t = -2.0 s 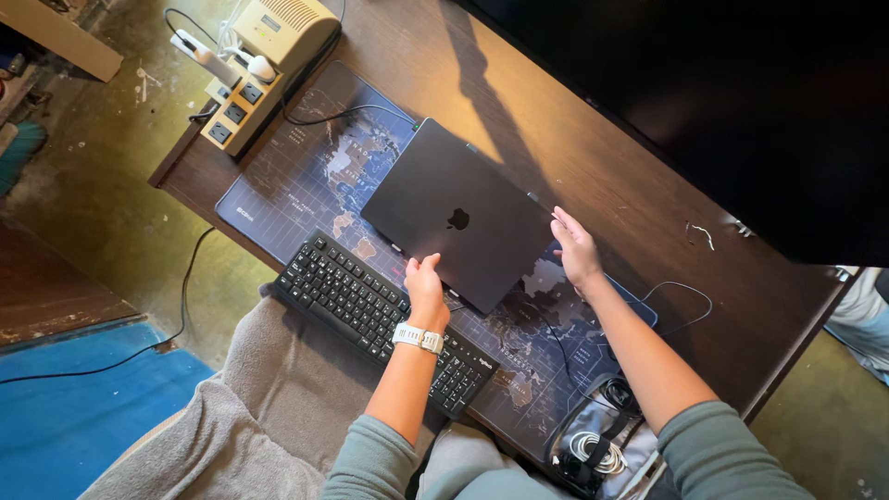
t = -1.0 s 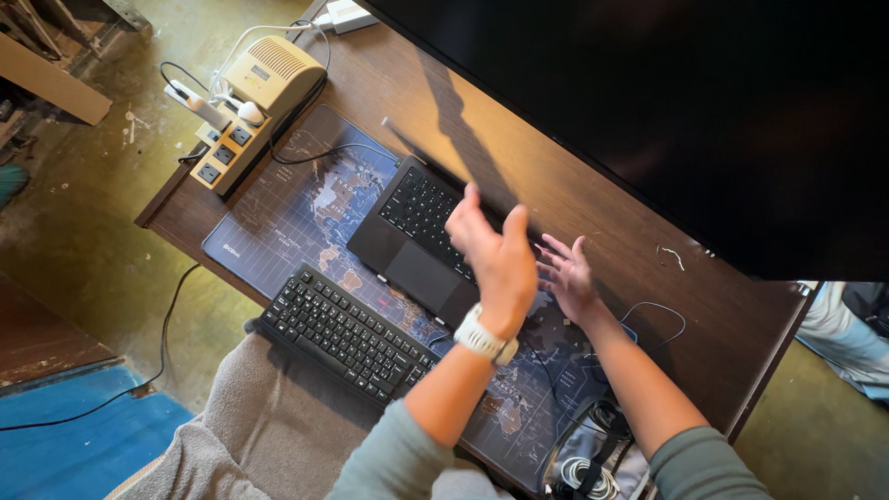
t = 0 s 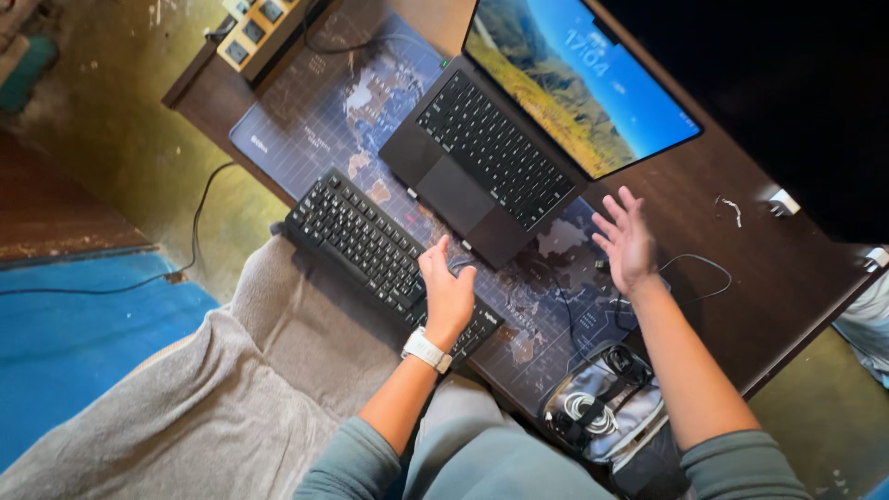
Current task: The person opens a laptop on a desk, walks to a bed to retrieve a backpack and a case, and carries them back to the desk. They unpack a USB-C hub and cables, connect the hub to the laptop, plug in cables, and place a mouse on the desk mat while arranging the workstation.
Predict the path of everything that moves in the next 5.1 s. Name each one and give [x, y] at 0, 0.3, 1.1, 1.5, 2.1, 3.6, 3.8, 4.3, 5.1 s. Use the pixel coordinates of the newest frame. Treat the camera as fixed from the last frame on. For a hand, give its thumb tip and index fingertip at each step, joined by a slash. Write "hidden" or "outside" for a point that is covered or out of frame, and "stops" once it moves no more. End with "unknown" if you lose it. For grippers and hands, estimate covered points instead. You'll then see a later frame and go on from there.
black keyboard: [386, 264] [386, 264] [386, 264] [391, 262] [394, 257] [387, 225] [388, 230] [393, 247] [393, 247]
left hand: [468, 267]/[443, 235] [411, 189]/[377, 150] [414, 203]/[381, 137] [372, 247]/[327, 233] [399, 292]/[362, 284] [415, 297]/[384, 285] [444, 334]/[422, 312] [561, 431]/[564, 408] [625, 482]/[631, 469]
right hand: [645, 202]/[623, 189] [612, 194]/[609, 184] [578, 192]/[603, 179] [570, 254]/[594, 229] [534, 311]/[546, 277] [536, 324]/[544, 302] [578, 358]/[587, 334] outside/[696, 487] outside

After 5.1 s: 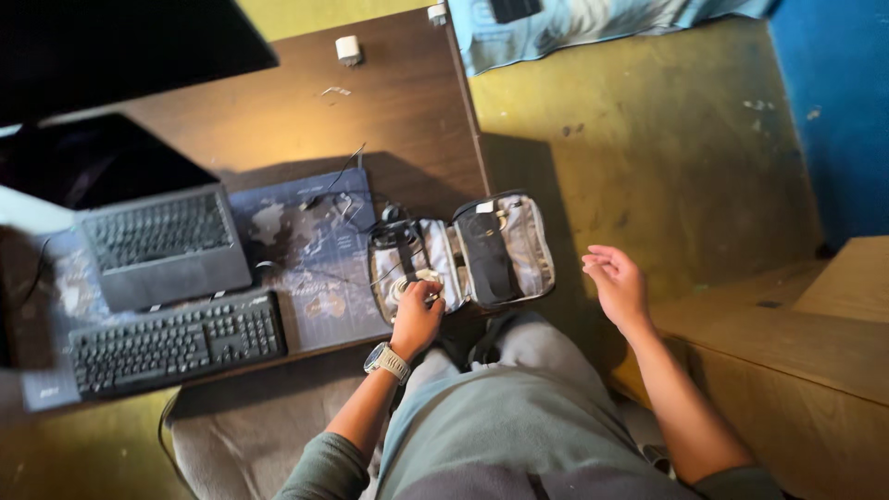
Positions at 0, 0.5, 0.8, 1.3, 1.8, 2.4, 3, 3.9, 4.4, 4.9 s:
left hand: [440, 300]/[437, 287] [527, 229]/[522, 219] [613, 177]/[607, 167] [598, 116]/[591, 108] outside outside outside [599, 112]/[588, 119] [608, 202]/[598, 209] [576, 250]/[564, 256]
right hand: [589, 266]/[591, 249] [686, 197]/[683, 187] [725, 169]/[718, 160] [735, 90]/[729, 82] outside outside outside outside [544, 52]/[533, 62] [543, 119]/[530, 124]

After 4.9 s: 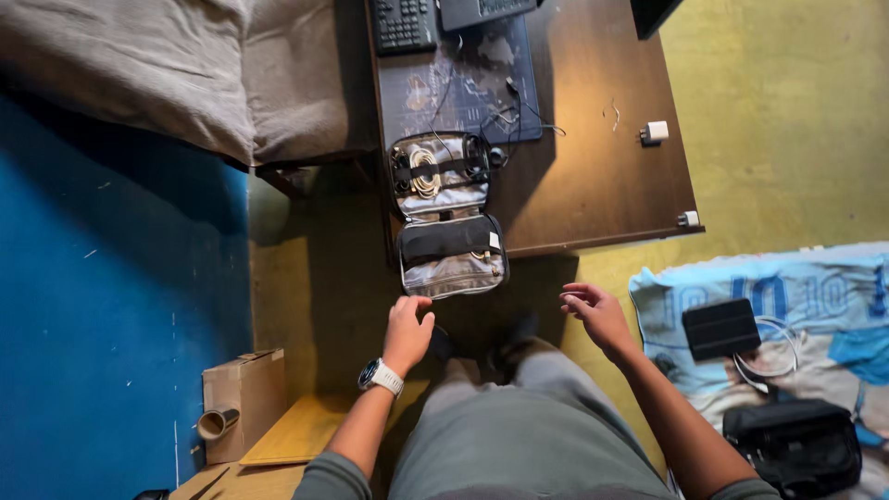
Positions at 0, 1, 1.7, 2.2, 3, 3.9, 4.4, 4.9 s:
cable organizer pouch: [446, 214] [441, 172] [432, 126] [456, 190] [540, 232] hidden hidden hidden
left hand: [433, 314]/[429, 302] [426, 255]/[435, 224] [412, 195]/[415, 178] [420, 292]/[438, 270] [606, 345]/[626, 327] [881, 465]/outside [820, 480]/[824, 474] [800, 473]/[798, 466]
right hand: [569, 297]/[565, 289] [513, 266]/[510, 254] [489, 249]/[493, 241] [497, 286]/[483, 282] [710, 466]/[698, 453] outside outside [743, 479]/[741, 485]

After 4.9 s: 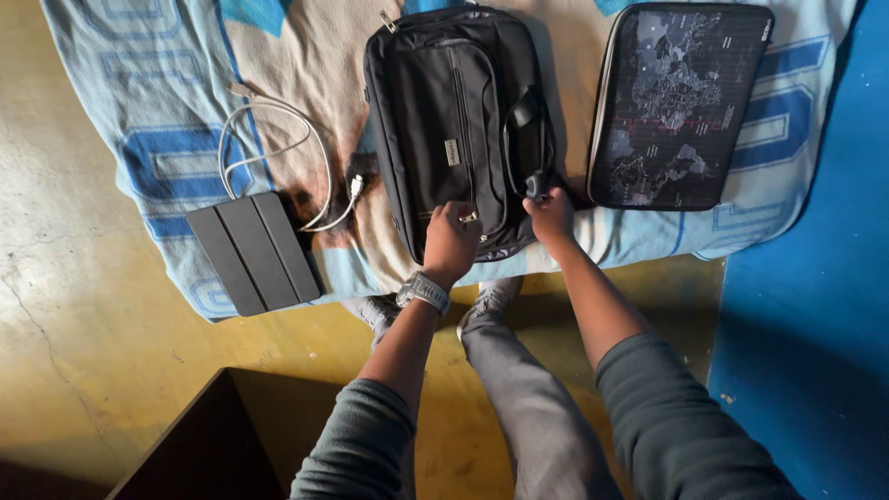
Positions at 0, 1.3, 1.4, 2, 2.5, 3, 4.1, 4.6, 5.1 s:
black laptop bag: [458, 132] [369, 168] [343, 173] [308, 183] [290, 184] [303, 178] [338, 170] [393, 166] [374, 178]
left hand: [476, 221]/[469, 208] [254, 227]/[248, 228] [231, 231]/[224, 229] [204, 240]/[194, 232] [306, 233]/[274, 204] [280, 239]/[271, 220] [300, 226]/[282, 217] [346, 248]/[340, 236] [304, 262]/[287, 239]
right hand: [521, 203]/[534, 195] [378, 249]/[376, 213] [394, 233]/[393, 189] [364, 213]/[368, 176] [359, 202]/[367, 177] [369, 141]/[379, 136] [395, 138]/[414, 113] [392, 139]/[389, 139] [408, 271]/[400, 255]

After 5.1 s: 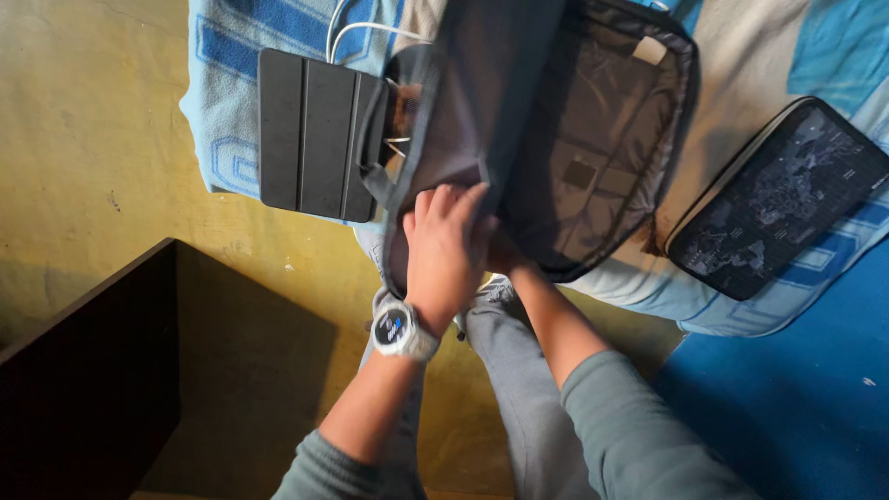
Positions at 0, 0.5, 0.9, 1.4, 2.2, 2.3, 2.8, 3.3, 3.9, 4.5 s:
black laptop bag: [535, 139] [581, 150] [593, 165] [597, 165] [580, 166] [586, 167] [591, 171] [593, 173] [529, 179] [471, 171]
left hand: [479, 213]/[476, 178] [556, 268]/[554, 242] [564, 231]/[559, 199] [555, 219]/[553, 215] [551, 221]/[538, 211] [540, 221]/[536, 208] [487, 184]/[480, 174] [529, 130]/[532, 93] [471, 91]/[476, 85] [378, 61]/[394, 61]
right hand: [466, 238]/[462, 216] [660, 220]/[609, 206] [622, 246]/[613, 227] [636, 248]/[637, 225] [581, 222]/[585, 231] [573, 229]/[583, 228] [564, 234]/[573, 227] [545, 238]/[555, 228] [463, 228]/[450, 206] [401, 233]/[412, 201]

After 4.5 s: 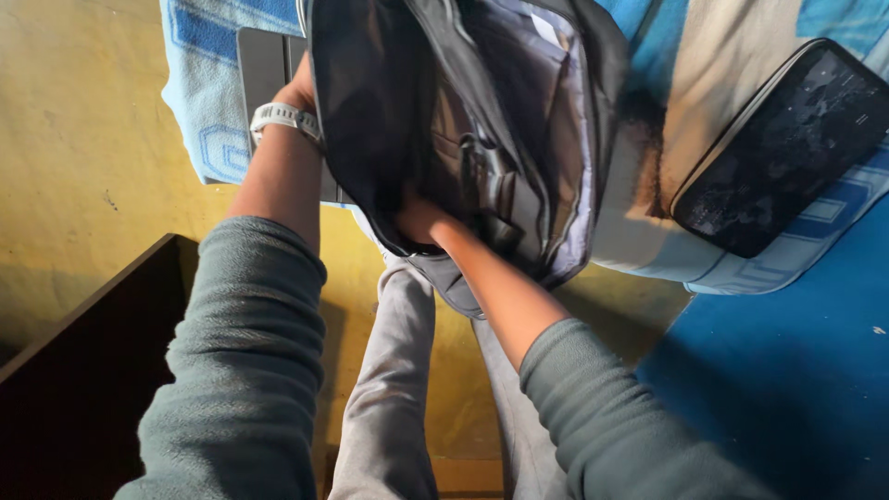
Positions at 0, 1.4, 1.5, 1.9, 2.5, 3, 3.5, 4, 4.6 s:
black laptop bag: [465, 146] [557, 142] [568, 147] [579, 163] [619, 156] [597, 149] [599, 158] [598, 165] [598, 165]
tablet in dark folio case: [271, 76] [271, 76] [271, 76] [271, 76] [271, 76] [310, 115] [368, 153] hidden hidden
left hand: [360, 36]/[377, 35] [542, 187]/[542, 160] [530, 162]/[524, 114] [623, 184]/[612, 109] [530, 214]/[518, 154] [304, 157]/[228, 137] [401, 188]/[384, 174] outside/[307, 452] outside
right hand: [399, 215]/[408, 182] [605, 107]/[571, 94] [616, 118]/[579, 105] [665, 143]/[619, 123] [714, 139]/[657, 113] [601, 196]/[650, 208] [657, 148]/[708, 122] [461, 401]/[433, 356] outside

